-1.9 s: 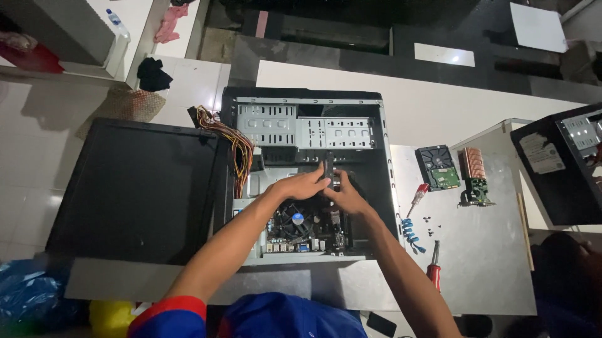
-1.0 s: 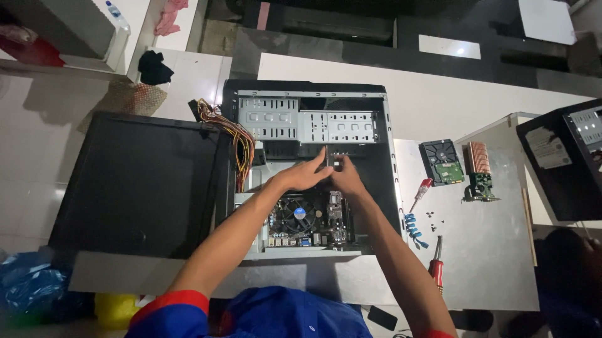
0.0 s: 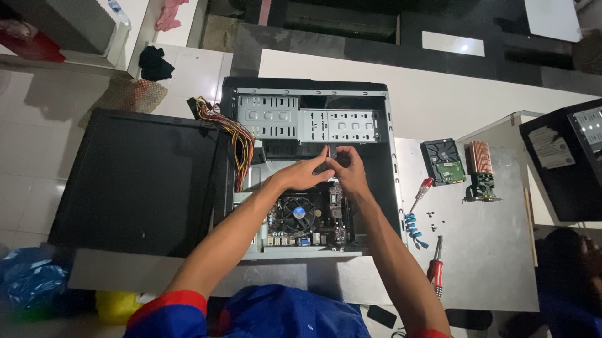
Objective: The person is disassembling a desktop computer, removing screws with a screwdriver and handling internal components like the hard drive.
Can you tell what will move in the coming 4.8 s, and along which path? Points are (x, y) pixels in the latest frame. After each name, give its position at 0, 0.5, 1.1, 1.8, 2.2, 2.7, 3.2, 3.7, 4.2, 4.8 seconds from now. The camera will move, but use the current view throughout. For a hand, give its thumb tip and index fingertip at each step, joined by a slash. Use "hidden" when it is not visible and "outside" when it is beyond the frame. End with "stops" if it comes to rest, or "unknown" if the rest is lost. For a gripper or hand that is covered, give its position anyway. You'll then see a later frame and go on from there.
right hand: (326, 159)/(336, 151) (326, 160)/(335, 151) (325, 157)/(333, 147) (327, 160)/(334, 148) (326, 160)/(333, 148) (327, 160)/(334, 148) (326, 160)/(334, 148) (326, 160)/(333, 149) (329, 159)/(336, 148) (337, 151)/(340, 148)

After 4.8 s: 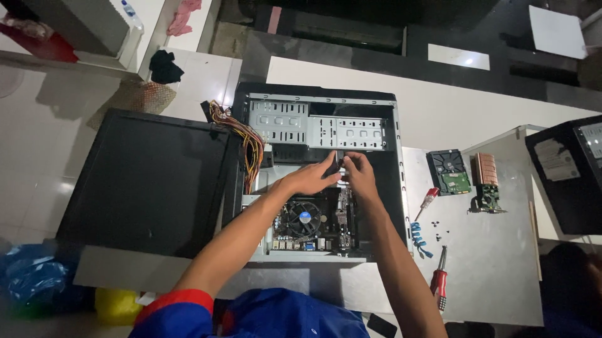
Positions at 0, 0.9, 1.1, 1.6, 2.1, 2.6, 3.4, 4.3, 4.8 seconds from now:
small dark screw: (437, 239) (437, 239) (437, 239) (437, 237) hidden hidden hidden (362, 138) (362, 137)
right hand: (344, 157)/(346, 154) (471, 233)/(474, 231) (443, 241)/(454, 240) (437, 239)/(439, 237) (436, 232)/(437, 231) (453, 189)/(456, 182) (389, 155)/(388, 148) (358, 142)/(359, 137) (357, 142)/(358, 138)

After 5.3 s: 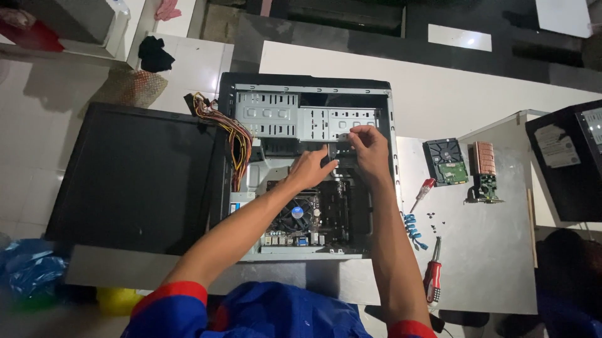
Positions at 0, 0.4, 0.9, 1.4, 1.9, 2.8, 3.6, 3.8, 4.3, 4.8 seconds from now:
small dark screw: (350, 131) (349, 132) (333, 133) (329, 134) (331, 137) hidden hidden hidden hidden hidden
left hand: (334, 160)/(325, 145) (336, 160)/(325, 145) (334, 164)/(327, 148) (339, 161)/(327, 151) (337, 160)/(330, 159) (327, 166)/(324, 168) (332, 161)/(329, 158) (326, 163)/(325, 159) (321, 165)/(321, 160) (331, 165)/(325, 168)
right hand: (348, 134)/(349, 130) (347, 135)/(348, 129) (340, 135)/(336, 130) (333, 136)/(332, 130) (334, 135)/(332, 133) (337, 131)/(338, 131) (334, 133)/(336, 136) stops

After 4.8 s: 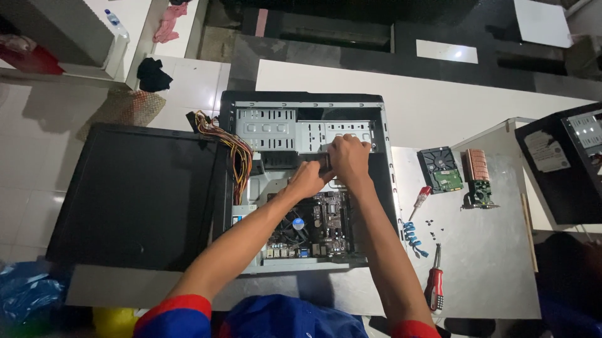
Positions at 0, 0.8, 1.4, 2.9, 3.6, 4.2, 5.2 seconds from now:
left hand: (329, 177)/(324, 180) (317, 179)/(315, 176) (318, 177)/(318, 172) (316, 177)/(318, 172) (319, 177)/(316, 179) (335, 174)/(320, 159) (332, 169)/(321, 154)
right hand: (332, 146)/(335, 149) (333, 148)/(335, 149) (336, 146)/(335, 146) (334, 146)/(335, 146) (336, 147)/(336, 148) (394, 205)/(405, 191) (440, 287)/(449, 289)

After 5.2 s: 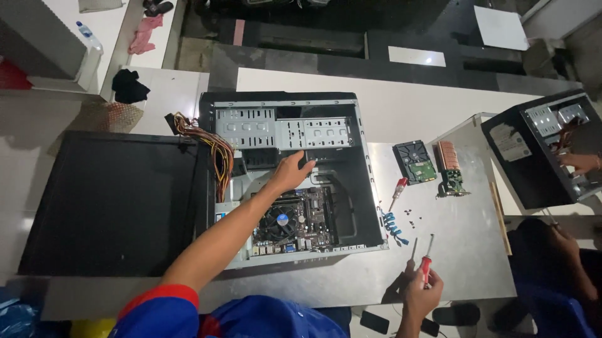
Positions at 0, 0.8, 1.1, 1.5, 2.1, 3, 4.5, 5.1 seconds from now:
large red-handled screwdriver: (426, 262) (401, 182) (384, 178) (361, 187) (376, 200) (441, 233) (414, 184) (346, 138)
left hand: (312, 163)/(301, 150) (313, 161)/(301, 152) (314, 167)/(303, 163) (321, 166)/(327, 151) (336, 199)/(337, 195) (311, 160)/(305, 164) (311, 160)/(302, 153) (312, 159)/(303, 150)
right hand: (421, 270)/(429, 272) (418, 200)/(419, 190) (406, 192)/(403, 183) (383, 199)/(381, 189) (339, 202)/(348, 190) (427, 230)/(428, 230) (416, 194)/(437, 173) (349, 136)/(364, 125)

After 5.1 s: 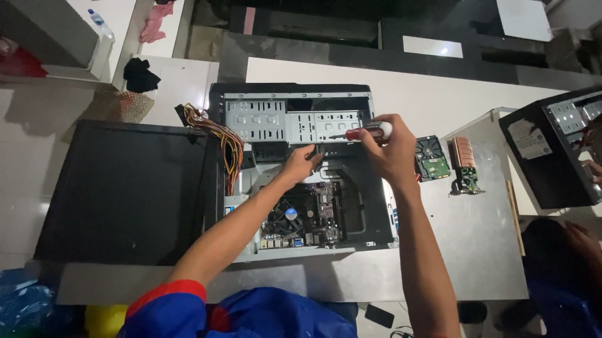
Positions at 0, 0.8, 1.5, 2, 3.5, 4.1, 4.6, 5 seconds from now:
large red-handled screwdriver: (357, 134) (339, 127) (326, 121) stops
right hand: (360, 131)/(376, 120) (340, 126)/(349, 104) (324, 117)/(329, 97) (337, 117)/(333, 99) (336, 110)/(334, 95) (335, 109)/(337, 95) (336, 115)/(332, 98) (340, 118)/(335, 99)

